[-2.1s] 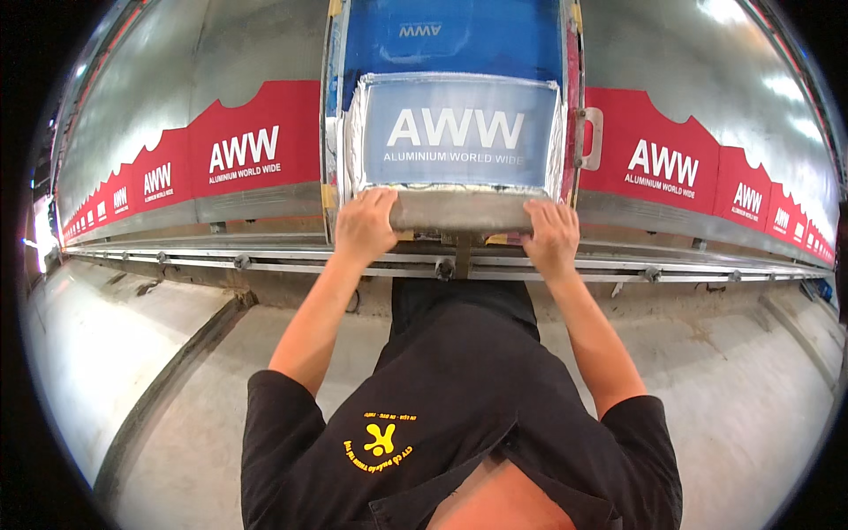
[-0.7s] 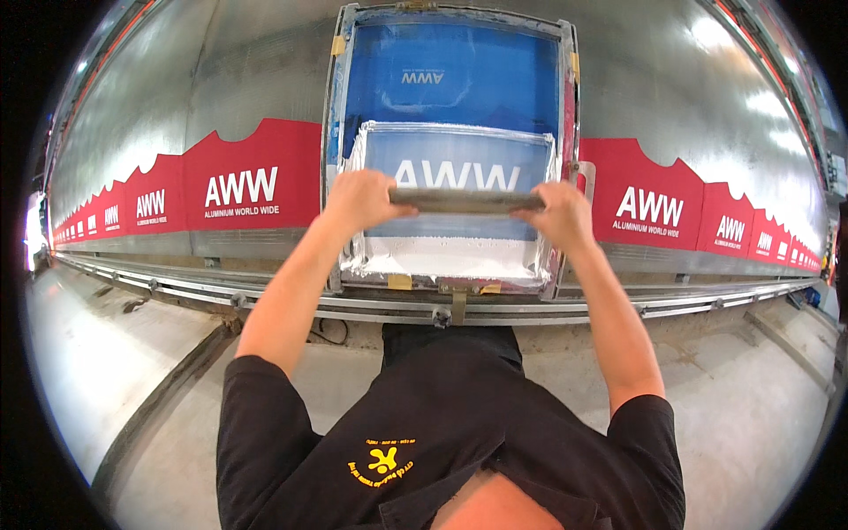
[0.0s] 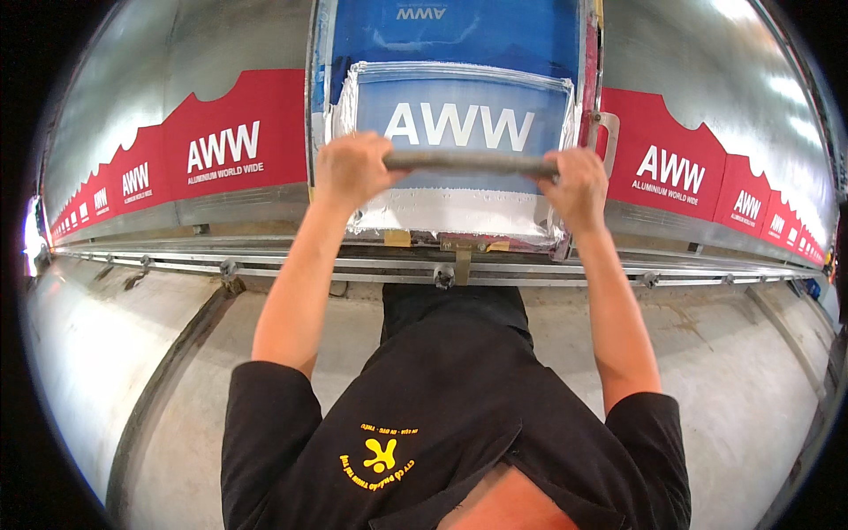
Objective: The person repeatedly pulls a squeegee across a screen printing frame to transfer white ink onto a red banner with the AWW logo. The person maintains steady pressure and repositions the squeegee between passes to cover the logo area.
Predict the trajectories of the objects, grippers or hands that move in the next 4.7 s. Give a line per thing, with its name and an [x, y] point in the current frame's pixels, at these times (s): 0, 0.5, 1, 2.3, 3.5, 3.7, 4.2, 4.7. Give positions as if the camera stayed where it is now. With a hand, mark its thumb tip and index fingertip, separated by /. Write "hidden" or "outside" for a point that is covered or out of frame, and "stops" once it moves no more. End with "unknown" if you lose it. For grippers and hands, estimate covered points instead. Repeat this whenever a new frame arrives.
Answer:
wooden-handled squeegee: [464, 166] [468, 197] [460, 88] [450, 240] [468, 80] [463, 170] [461, 258] [476, 58]
blue-mesh screen printing frame: [454, 87] [454, 87] [454, 87] [459, 105] [458, 87] stops
left hand: [420, 175]/[378, 161] [409, 218]/[381, 177] [414, 95]/[398, 82] [418, 252]/[432, 224] [413, 95]/[381, 85] [402, 177]/[383, 160] [380, 270]/[381, 244] [427, 65]/[385, 52]
right hand: [527, 175]/[552, 162] [523, 217]/[547, 193] [609, 107]/[613, 111] [614, 121]/[607, 123] [536, 98]/[557, 88] [538, 183]/[546, 168] [532, 278]/[536, 261] [537, 76]/[570, 73]

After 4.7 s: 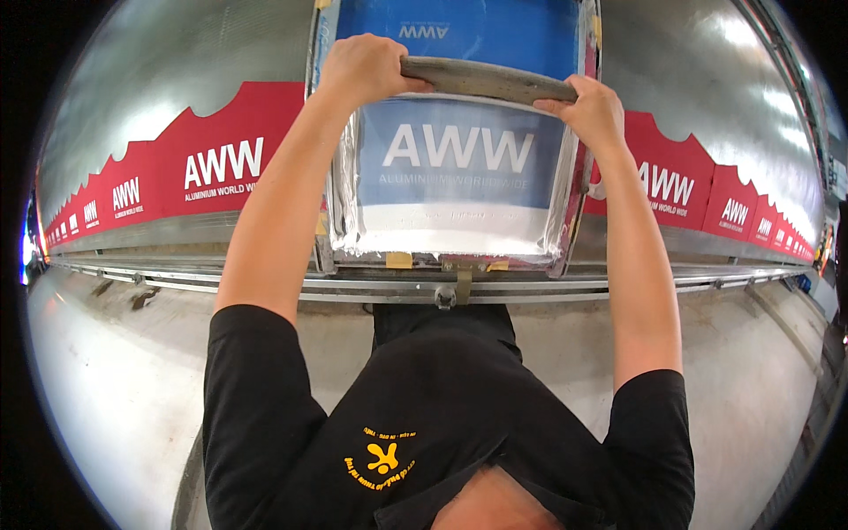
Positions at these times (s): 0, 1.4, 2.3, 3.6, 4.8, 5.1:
wooden-handled squeegee: [480, 82] [469, 227] [461, 109] [456, 267] [480, 141] [468, 250]
blue-mesh screen printing frame: [458, 109] [458, 109] [458, 109] [457, 126] [457, 111] [457, 111]
left hand: [432, 89]/[389, 74] [417, 232]/[386, 219] [404, 122]/[393, 108] [425, 279]/[445, 255] [423, 148]/[388, 137] [399, 263]/[395, 235]
right hand: [538, 101]/[570, 97] [523, 236]/[549, 226] [603, 132]/[609, 134] [609, 145]/[603, 145] [545, 157]/[563, 149] [537, 262]/[545, 248]

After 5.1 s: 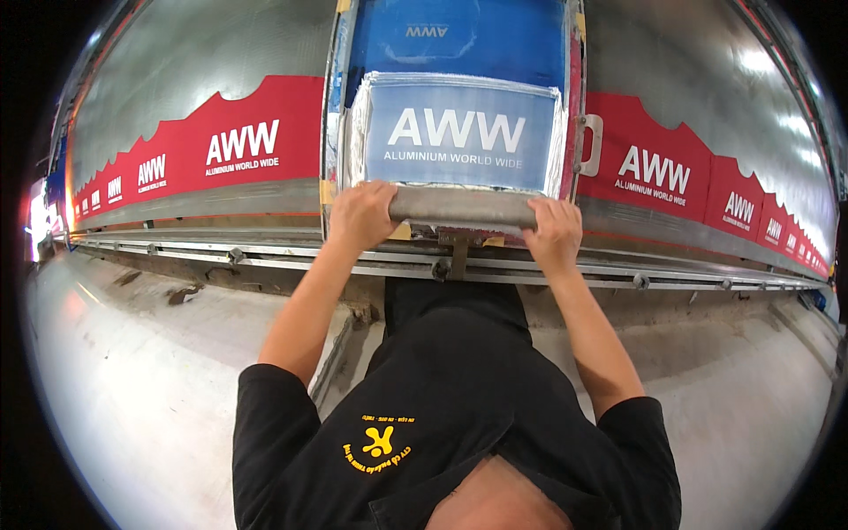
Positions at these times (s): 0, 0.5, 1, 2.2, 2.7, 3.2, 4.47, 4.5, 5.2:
wooden-handled squeegee: [460, 207] [463, 143] [465, 69] [458, 191] [456, 201] [454, 87] [449, 231] [449, 224] [466, 78]
left hand: [397, 219]/[394, 191] [410, 150]/[377, 143] [423, 76]/[392, 68] [412, 194]/[382, 184] [410, 213]/[379, 195] [405, 99]/[383, 85] [413, 241]/[430, 216] [411, 238]/[429, 213] [440, 79]/[437, 76]
right hand: [527, 224]/[533, 206] [531, 159]/[547, 145] [524, 83]/[549, 80] [517, 203]/[535, 189] [508, 219]/[537, 204] [598, 98]/[597, 111] [597, 122]/[591, 124] [597, 119]/[591, 121] [587, 108]/[587, 111]

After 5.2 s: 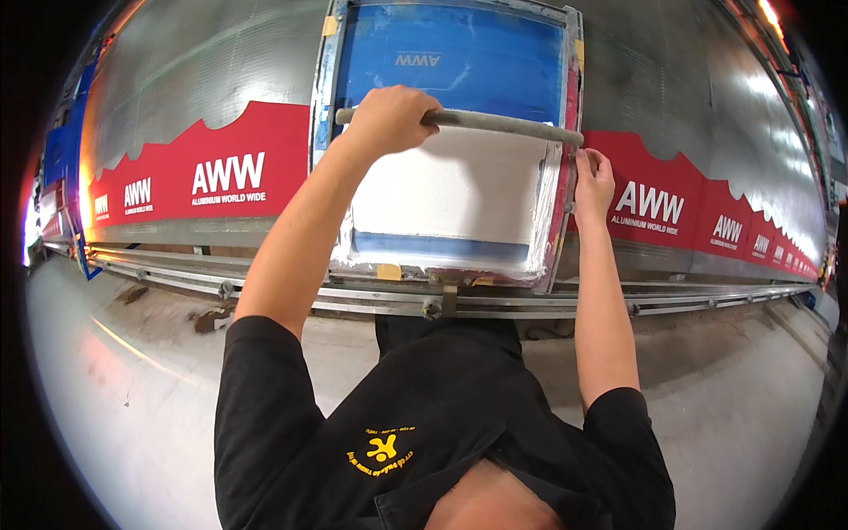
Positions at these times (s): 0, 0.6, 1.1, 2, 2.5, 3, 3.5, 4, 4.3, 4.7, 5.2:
wooden-handled squeegee: [461, 125] [465, 164] [455, 292] [455, 196] [469, 109] [448, 240] [454, 225] [457, 132] [446, 168] [438, 297] [431, 314]
blue-mesh screen printing frame: [450, 132] [452, 133] [452, 133] [452, 133] [452, 133] [452, 133] [452, 133] [452, 133] [453, 149] [446, 167] [457, 170]
left hand: [433, 126]/[430, 121] [420, 171]/[381, 164] [386, 299]/[389, 274] [411, 198]/[375, 189] [421, 119]/[384, 105] [407, 244]/[373, 231] [406, 242]/[379, 214] [412, 134]/[399, 125] [421, 177]/[433, 161] [419, 316]/[431, 290] [434, 329]/[409, 313]
right hand: [584, 151]/[584, 152] [527, 177]/[539, 164] [515, 310]/[519, 294] [514, 208]/[532, 193] [522, 124]/[547, 115] [500, 250]/[528, 242] [508, 235]/[531, 219] [583, 162]/[587, 160] [587, 156]/[580, 159] [589, 166]/[583, 169] [620, 182]/[608, 183]

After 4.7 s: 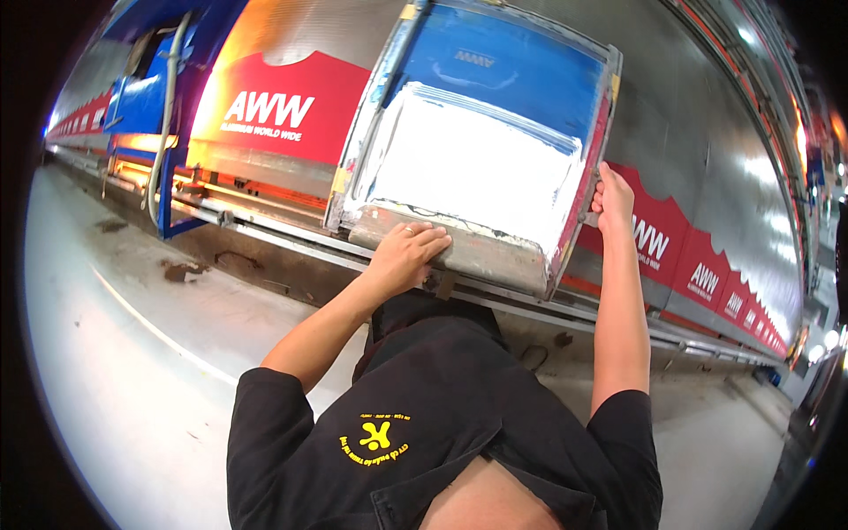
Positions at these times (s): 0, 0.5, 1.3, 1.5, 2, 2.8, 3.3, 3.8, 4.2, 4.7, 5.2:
wooden-handled squeegee: [450, 248] [458, 240] [479, 230] [435, 298] [237, 367] [58, 202] [72, 141] [121, 251] [179, 228] [309, 103] [352, 98]
blue-mesh screen printing frame: [482, 138] [488, 145] [565, 322] [529, 383] [337, 485] [44, 247] hidden [177, 143] [302, 100] [470, 95] [488, 112]
left hand: [426, 266]/[447, 239] [458, 254]/[433, 240] [433, 174]/[483, 211] [390, 235]/[457, 263] [171, 308]/[272, 337] [54, 185]/[70, 192] [64, 136]/[80, 128] [110, 261]/[134, 243] [163, 239]/[199, 224] [285, 96]/[316, 95] [329, 77]/[357, 83]
right hand: [603, 163]/[596, 167] [626, 182]/[615, 184] [655, 423]/[650, 413] [628, 456]/[620, 445] [543, 527]/[529, 515] [151, 517]/[181, 498] unknown

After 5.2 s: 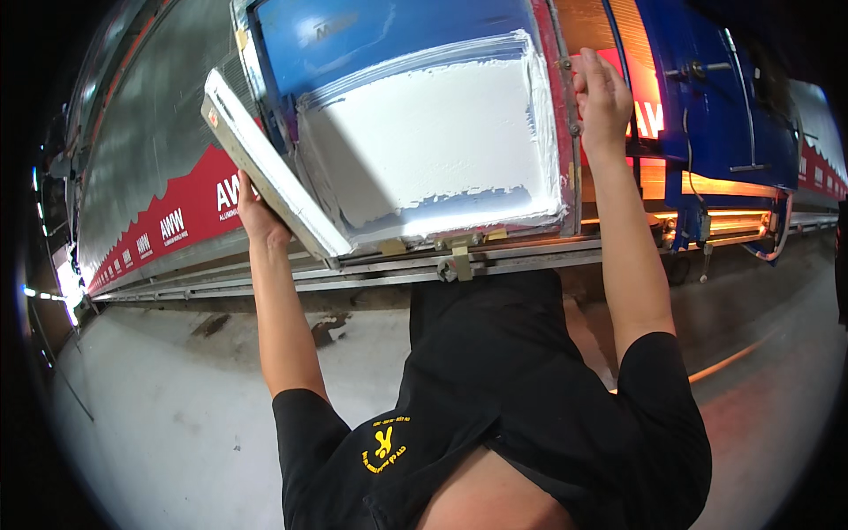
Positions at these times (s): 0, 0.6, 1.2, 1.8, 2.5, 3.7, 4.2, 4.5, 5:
wooden-handled squeegee: [270, 172] [272, 167] [307, 138] [304, 150] [305, 36] [337, 137] [432, 181] [420, 196] [401, 130]
blue-mesh screen printing frame: [411, 93] [388, 101] [425, 86] [431, 86] [437, 86] [455, 82] [434, 100] [426, 101] [390, 105]
left hand: [238, 172]/[267, 157] [239, 167]/[278, 159] [310, 142]/[308, 138] [321, 163]/[308, 165] [317, 51]/[289, 68] [346, 134]/[331, 145] [429, 205]/[390, 189] [428, 211]/[393, 194] [415, 143]/[376, 128]
right hand: [590, 50]/[574, 55] [579, 61]/[570, 63] [562, 62]/[571, 63] [565, 66]/[575, 64] [566, 64]/[578, 61] [576, 58]/[582, 56] [603, 65]/[573, 66] [590, 63]/[570, 66] [575, 71]/[557, 75]

